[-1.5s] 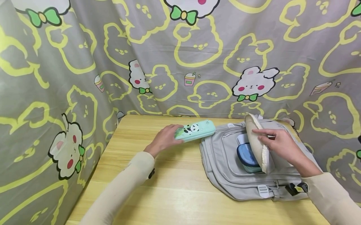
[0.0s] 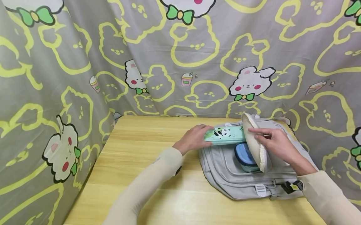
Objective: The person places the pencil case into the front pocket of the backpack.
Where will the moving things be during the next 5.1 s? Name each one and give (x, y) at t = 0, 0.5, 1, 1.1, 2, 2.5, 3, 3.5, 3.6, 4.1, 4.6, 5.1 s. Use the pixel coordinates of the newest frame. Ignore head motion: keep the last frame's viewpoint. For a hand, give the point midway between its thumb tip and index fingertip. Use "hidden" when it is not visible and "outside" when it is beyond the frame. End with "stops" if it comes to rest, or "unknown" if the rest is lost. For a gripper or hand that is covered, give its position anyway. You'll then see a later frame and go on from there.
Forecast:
mint green panda pencil case: (227, 134) (230, 134) (231, 134) (232, 134) (230, 137) (228, 137) (230, 137) (232, 137) (232, 136) (232, 136) (233, 136) (235, 136)
left hand: (214, 137) (220, 137) (225, 137) (225, 137) (220, 139) (214, 138) (217, 138) (223, 137) (224, 138) (228, 137) (232, 139) (234, 142)
right hand: (253, 133) (252, 132) (251, 133) (251, 133) (253, 133) (253, 134) (252, 133) (249, 133) (249, 133) (247, 132) stops

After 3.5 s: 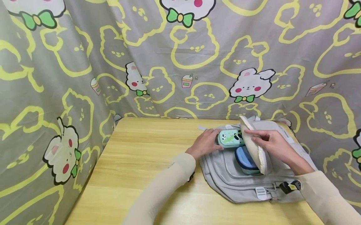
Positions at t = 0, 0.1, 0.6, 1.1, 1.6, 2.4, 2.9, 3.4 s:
left hand: (223, 139) (225, 139) (228, 139) (233, 140) (234, 144) (217, 133) (205, 132) (194, 130)
right hand: (249, 134) (249, 135) (248, 134) (246, 134) (245, 134) (237, 131) (225, 141) (223, 145)

